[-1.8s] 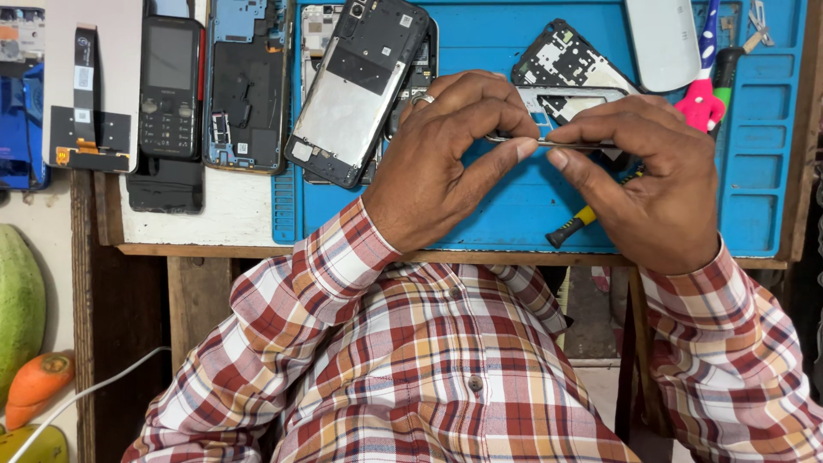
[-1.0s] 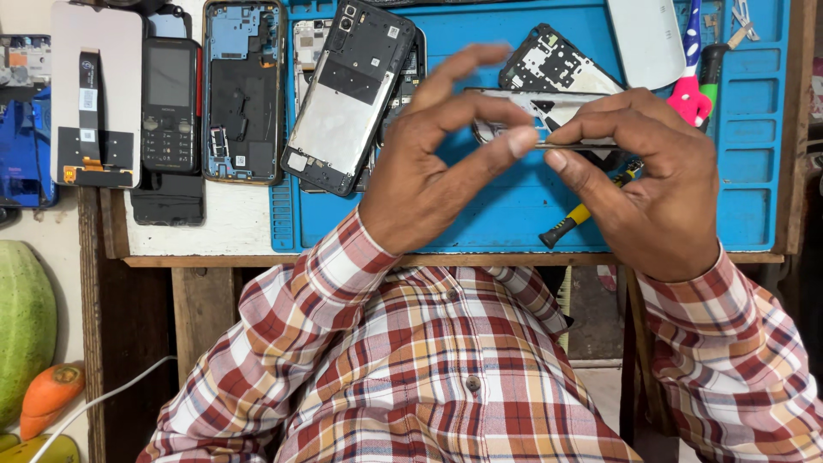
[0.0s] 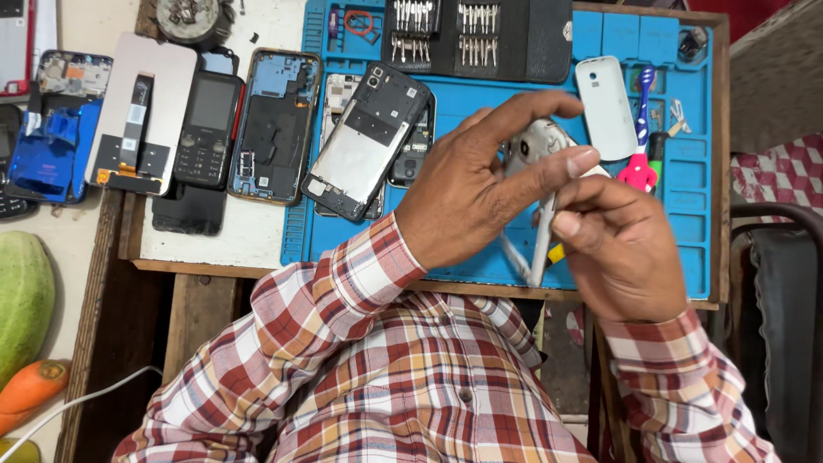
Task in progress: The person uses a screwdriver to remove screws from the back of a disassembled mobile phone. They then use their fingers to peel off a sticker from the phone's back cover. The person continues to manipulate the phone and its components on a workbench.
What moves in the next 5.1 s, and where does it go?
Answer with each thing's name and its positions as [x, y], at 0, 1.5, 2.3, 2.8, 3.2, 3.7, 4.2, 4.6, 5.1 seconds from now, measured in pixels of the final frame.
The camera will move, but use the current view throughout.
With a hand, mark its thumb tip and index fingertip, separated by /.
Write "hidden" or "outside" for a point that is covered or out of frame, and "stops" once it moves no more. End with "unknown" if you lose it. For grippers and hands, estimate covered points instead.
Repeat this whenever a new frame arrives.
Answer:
silver phone mid-frame: [538, 206] [531, 217] [534, 221] [536, 222] [536, 219] [537, 217] [542, 217] [538, 214] [577, 163]
left hand: [578, 167]/[569, 118] [571, 162]/[563, 145] [564, 161]/[568, 135] [562, 158]/[564, 139] [565, 166]/[566, 138] [567, 169]/[566, 136] [563, 169]/[564, 133] [558, 176]/[560, 138] [522, 171]/[519, 104]
right hand: [565, 217]/[559, 201] [562, 206]/[550, 205] [555, 216]/[561, 198] [556, 215]/[554, 201] [559, 217]/[552, 204] [573, 217]/[559, 203] [569, 220]/[558, 208] [548, 236]/[556, 210] [555, 212]/[554, 197]

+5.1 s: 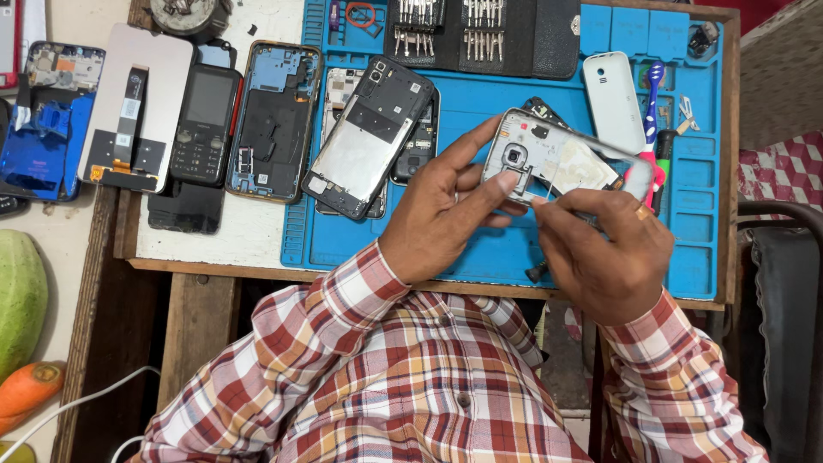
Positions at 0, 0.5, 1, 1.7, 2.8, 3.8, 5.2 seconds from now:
silver phone mid-frame: [563, 170] [546, 186] [541, 195] [504, 210] stops
left hand: [510, 179]/[506, 111] [485, 204]/[500, 159] [482, 216]/[499, 171] [441, 240]/[449, 191] [441, 250]/[446, 232] [438, 250]/[449, 230] [441, 252]/[453, 222]
right hand: [542, 218]/[541, 204] [520, 225]/[523, 217] [520, 228]/[526, 220] [485, 242]/[480, 234] [486, 243]/[479, 233] [491, 268]/[486, 262] [487, 247]/[489, 236]

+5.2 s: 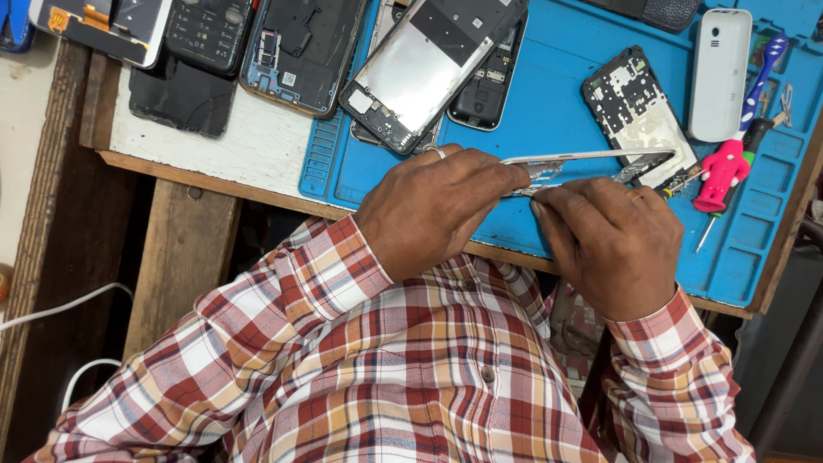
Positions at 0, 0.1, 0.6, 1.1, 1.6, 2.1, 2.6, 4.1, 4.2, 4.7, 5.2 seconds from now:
right hand: [540, 205]/[549, 194] [539, 204]/[549, 193] [585, 214]/[590, 197] [554, 205]/[558, 189] [544, 201]/[545, 189] [544, 198]/[547, 189] [529, 199]/[528, 189] [537, 205]/[544, 194] [533, 206]/[545, 195] [533, 206]/[542, 194] [555, 189]/[561, 180]

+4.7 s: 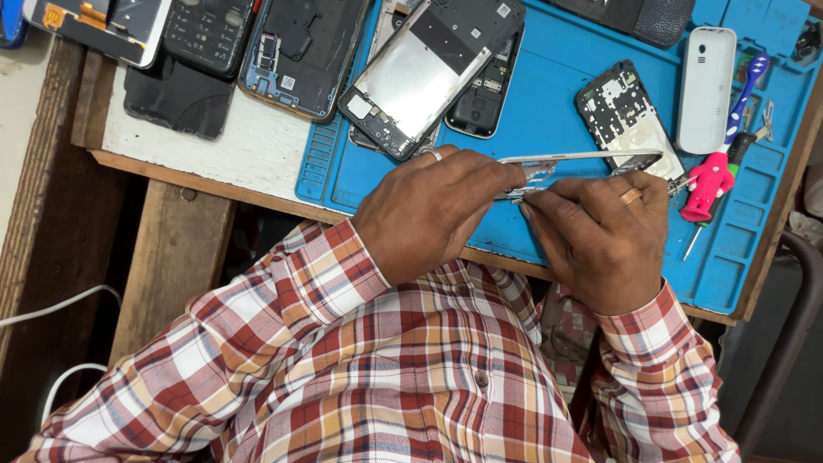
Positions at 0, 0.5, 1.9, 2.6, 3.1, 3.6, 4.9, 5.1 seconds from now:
left hand: [484, 202]/[520, 168] [479, 203]/[526, 174] [479, 197]/[516, 171] [486, 194]/[515, 169] [484, 192]/[515, 169] [482, 197]/[516, 174] [478, 192]/[503, 160] [480, 193]/[505, 163]
right hand: [527, 209]/[537, 198] [549, 194]/[555, 184] [542, 198]/[529, 186] [527, 198]/[535, 190] [532, 202]/[543, 194] [533, 197]/[539, 189] [530, 200]/[540, 198] [529, 204]/[527, 195]

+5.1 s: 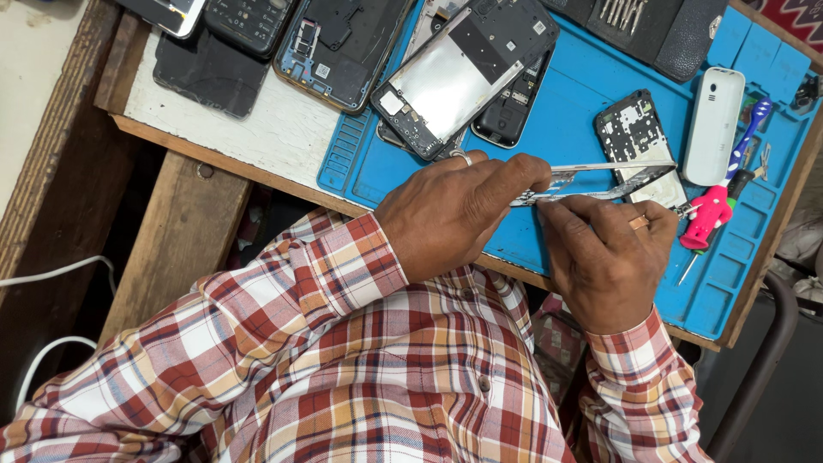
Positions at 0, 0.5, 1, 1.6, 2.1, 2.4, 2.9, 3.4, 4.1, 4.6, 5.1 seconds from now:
silver phone mid-frame: [585, 181] [581, 180] [579, 179] [593, 181] [596, 192] [601, 194] [597, 196] [595, 197] [593, 196] stops
yellow and black screwdriver: [681, 213] [681, 213] [681, 213] [681, 213] [681, 213] [648, 265] [674, 244] [649, 237] [669, 238] [674, 233] [671, 228]
left hand: [505, 201]/[537, 174] [505, 204]/[535, 171] [502, 204]/[535, 172] [508, 207]/[544, 165] [514, 211]/[555, 166] [517, 209]/[556, 178] [512, 210]/[547, 185] [511, 226]/[529, 210] [516, 227]/[530, 216] stops
right hand: [546, 217]/[546, 208] [545, 215]/[547, 206] [545, 221]/[542, 205] [562, 214]/[574, 209] [666, 276]/[640, 238] [639, 279]/[636, 255] [633, 239]/[682, 237] [613, 233]/[663, 230] [628, 237]/[678, 232] [630, 233]/[679, 225] [622, 226]/[673, 219]

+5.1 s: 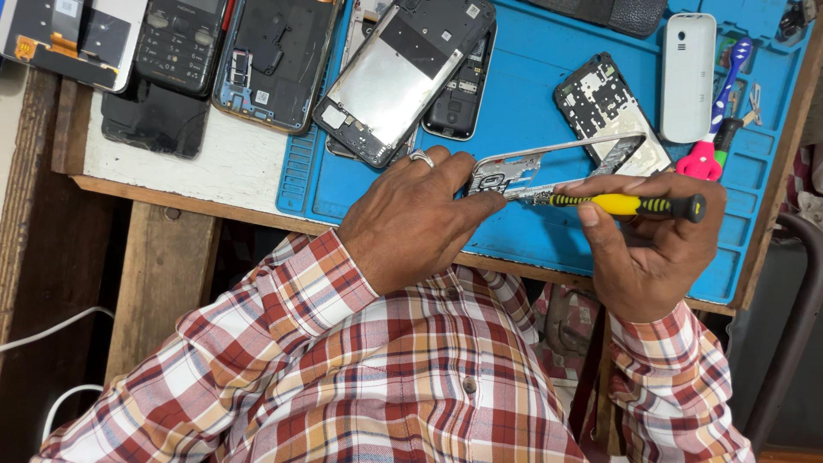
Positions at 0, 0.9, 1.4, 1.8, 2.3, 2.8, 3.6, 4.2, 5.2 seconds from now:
silver phone mid-frame: [557, 167] [553, 154] [554, 154] [566, 171] [562, 170] [560, 171] [549, 175] [547, 169] [573, 195]
left hand: [483, 222]/[497, 204] [482, 216]/[496, 189] [481, 216]/[498, 183] [482, 229]/[510, 201] [483, 227]/[506, 201] [485, 221]/[505, 199] [481, 227]/[504, 193] [493, 229]/[502, 194] [548, 186]/[548, 172]
right hand: [591, 202]/[642, 186] [612, 226]/[613, 202] [533, 218]/[533, 208] [534, 217]/[527, 214] [530, 217]/[533, 211] [528, 214]/[521, 211] [518, 216]/[525, 216] [522, 217]/[526, 208] [568, 209]/[564, 185]

